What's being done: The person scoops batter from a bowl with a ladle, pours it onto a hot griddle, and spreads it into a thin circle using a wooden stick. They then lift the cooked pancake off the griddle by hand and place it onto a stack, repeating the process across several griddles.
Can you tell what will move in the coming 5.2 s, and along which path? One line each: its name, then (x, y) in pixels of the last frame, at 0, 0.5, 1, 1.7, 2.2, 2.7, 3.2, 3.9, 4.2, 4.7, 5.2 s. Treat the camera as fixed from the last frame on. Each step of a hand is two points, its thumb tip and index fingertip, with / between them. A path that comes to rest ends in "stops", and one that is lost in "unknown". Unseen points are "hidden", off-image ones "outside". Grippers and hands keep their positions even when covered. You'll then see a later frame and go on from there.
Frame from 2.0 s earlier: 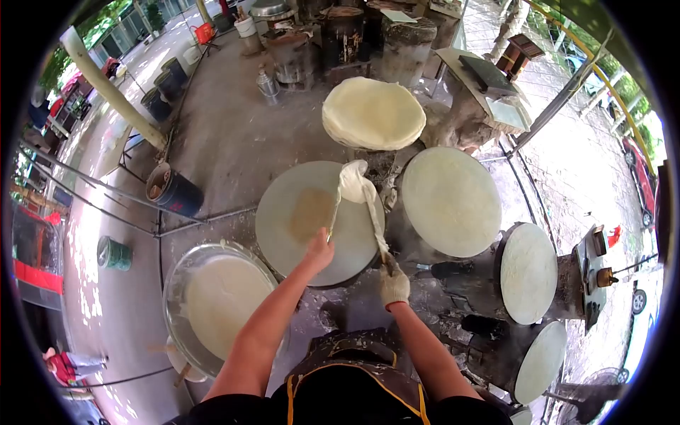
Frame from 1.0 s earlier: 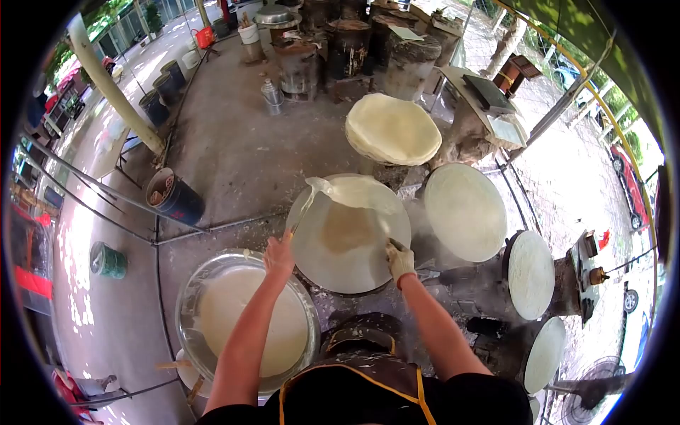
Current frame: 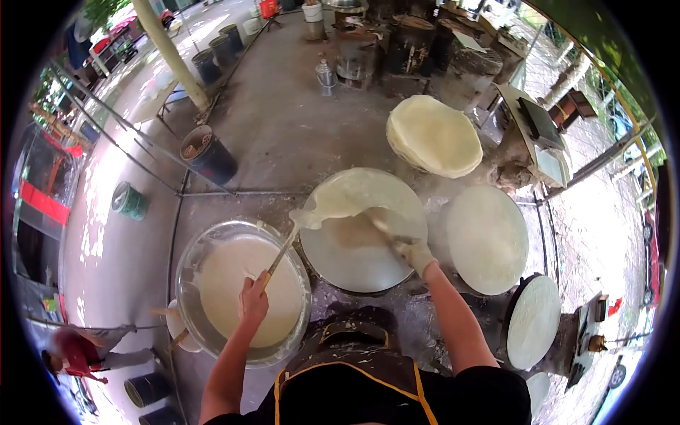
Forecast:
long-handled metal ladle: (289, 242) (246, 275) (251, 321) (261, 339) (220, 344) (210, 350) (233, 350) (330, 353) (334, 349) (323, 334) (306, 322)
wooden spreading stick: (391, 236) (383, 229) (396, 264) (388, 271) (323, 295) (347, 304) (353, 306) (405, 289) (388, 316) (413, 248) (415, 272)
left hand: (261, 289)/(266, 269) (277, 319)/(272, 308) (288, 356)/(283, 346) (287, 374)/(285, 363) (231, 379)/(234, 371) (219, 383)/(223, 376) (240, 385)/(243, 378) (336, 396)/(340, 389) (339, 393)/(343, 385) (325, 379)/(328, 372) (306, 367)/(309, 361)
right hand: (393, 238)/(392, 235) (387, 235)/(386, 239) (415, 256)/(413, 261) (406, 271)/(410, 276) (321, 304)/(319, 307) (337, 311)/(337, 306) (354, 320)/(354, 319) (415, 308)/(416, 305) (404, 333)/(405, 327) (413, 265)/(413, 253) (411, 288)/(412, 280)

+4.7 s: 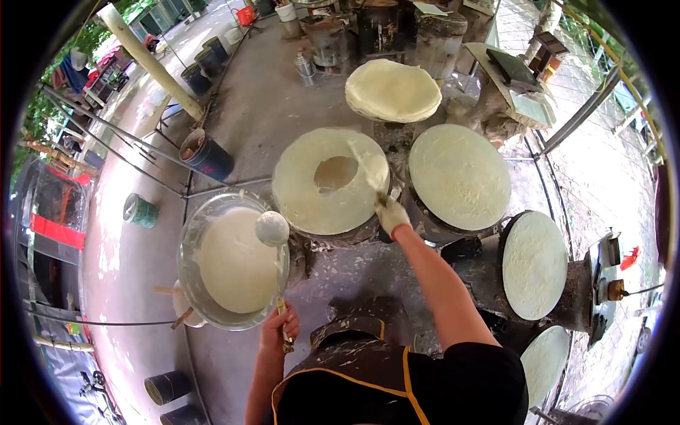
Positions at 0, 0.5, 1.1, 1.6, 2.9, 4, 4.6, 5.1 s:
long-handled metal ladle: (279, 263) (266, 254) (282, 255) (301, 266) (411, 276) outside (438, 404) (274, 354)
wooden spreading stick: (377, 191) (380, 213) (372, 199) (381, 185) (388, 288) outside (403, 407) (271, 373)
left hand: (284, 312)/(288, 305) (268, 300)/(271, 295) (291, 299)/(292, 294) (310, 297)/(312, 300) (382, 287)/(377, 299) (475, 424)/outside (412, 417)/(408, 416) (277, 380)/(278, 382)
right hand: (379, 207)/(379, 197) (378, 229)/(380, 222) (372, 207)/(372, 203) (375, 200)/(369, 193) (386, 314)/(397, 295) outside outside (285, 394)/(282, 379)

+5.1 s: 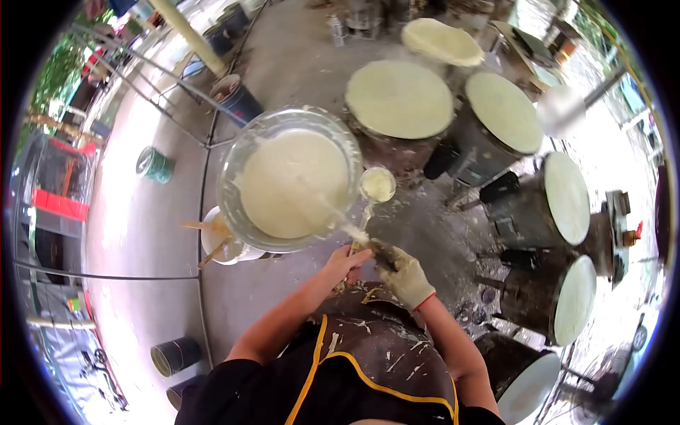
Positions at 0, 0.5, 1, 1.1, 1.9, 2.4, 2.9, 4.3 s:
long-handled metal ladle: (367, 215) (272, 232) (266, 165) (246, 118) (412, 276) outside outside (492, 417)
wooden spreading stick: (363, 238) (339, 207) (297, 181) (283, 143) (416, 296) (402, 408) outside outside
left hand: (367, 250)/(365, 259) (275, 237)/(272, 235) (267, 186)/(257, 196) (247, 157)/(245, 159) (380, 283)/(370, 279) (433, 418)/(435, 414) outside (508, 388)/(506, 400)
right hand: (380, 267)/(377, 246) (340, 212)/(346, 212) (299, 184)/(297, 186) (285, 149)/(284, 148) (401, 307)/(413, 297) (381, 417)/(390, 411) outside outside/(449, 424)

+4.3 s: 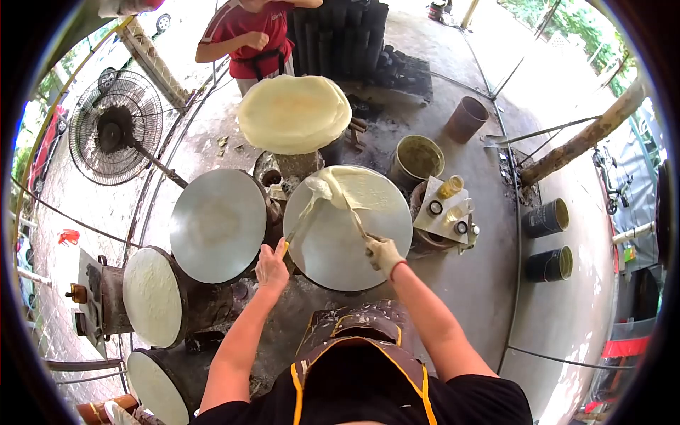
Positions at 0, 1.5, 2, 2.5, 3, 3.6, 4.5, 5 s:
long-handled metal ladle: (303, 216) (275, 289) (324, 312) (340, 313) (324, 309) (223, 355) (281, 373) (365, 355)
wooden spreading stick: (361, 228) (388, 232) (397, 206) (381, 249) (398, 273) (317, 305) (381, 289) (403, 292)
left hand: (278, 259)/(281, 238) (314, 327)/(311, 328) (348, 357)/(340, 356) (363, 360)/(356, 359) (334, 355)/(325, 350) (254, 397)/(254, 395) (313, 416)/(317, 412) (390, 395)/(391, 389)
right hand: (368, 240)/(363, 236) (386, 235)/(381, 235) (402, 219)/(397, 219) (395, 249)/(388, 250) (414, 288)/(407, 284) (315, 314)/(316, 309) (380, 303)/(377, 302) (415, 299)/(414, 297)

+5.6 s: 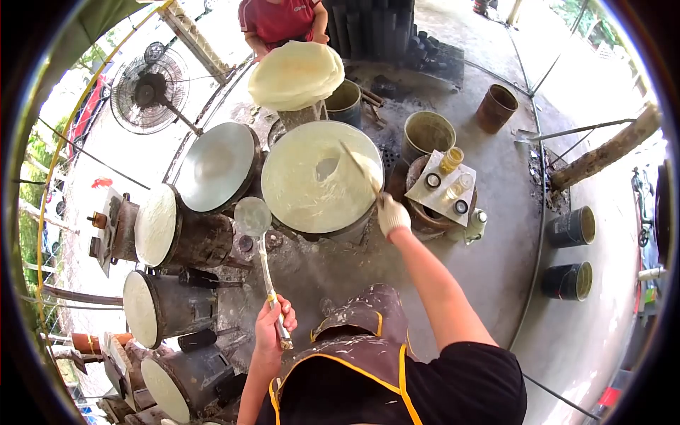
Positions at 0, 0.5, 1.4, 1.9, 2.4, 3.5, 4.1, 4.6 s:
long-handled metal ladle: (263, 255) (264, 255) (287, 243) (290, 222) (222, 219) (199, 152) (181, 160) (169, 179)
wooden spreading stick: (377, 191) (362, 218) (357, 199) (362, 226) (324, 215) (236, 180) (234, 174) (206, 170)
left hand: (277, 304)/(281, 299) (271, 299)/(273, 296) (301, 279)/(297, 281) (297, 260)/(293, 264) (230, 258)/(229, 262) (190, 181)/(191, 174) (168, 188)/(172, 176) (157, 211)/(159, 198)
right hand: (381, 202)/(385, 199) (360, 220)/(361, 212) (365, 209)/(363, 207) (366, 237)/(365, 230) (329, 235)/(330, 222) (232, 184)/(239, 182) (230, 176)/(235, 174) (207, 175)/(211, 176)

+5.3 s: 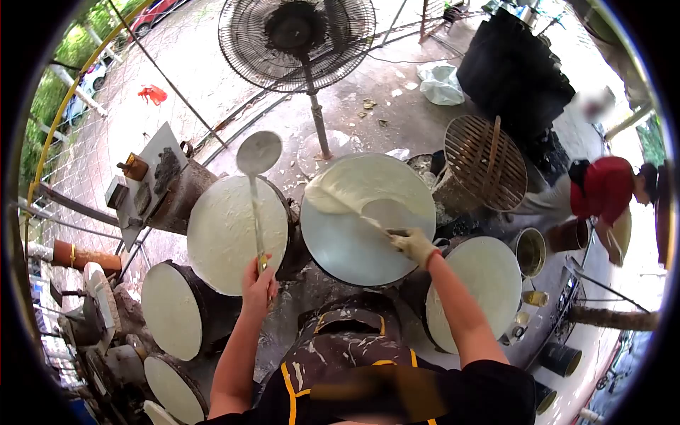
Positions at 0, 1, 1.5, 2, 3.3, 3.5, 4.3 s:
long-handled metal ladle: (256, 205) (239, 293) (237, 297) (203, 316) (295, 327) (322, 320) (287, 299)
wooden spreading stick: (379, 227) (415, 212) (390, 263) (321, 285) (394, 294) (395, 273) (408, 267)
left hand: (270, 268)/(272, 256) (274, 339)/(271, 330) (262, 347)/(262, 338) (215, 357)/(217, 351) (299, 375)/(305, 370) (323, 367)/(327, 360) (286, 347)/(287, 343)
right hand: (392, 236)/(387, 232) (421, 214)/(418, 219) (409, 275)/(404, 272) (319, 289)/(317, 286) (397, 308)/(399, 306) (395, 288)/(397, 284) (404, 273)/(405, 263)

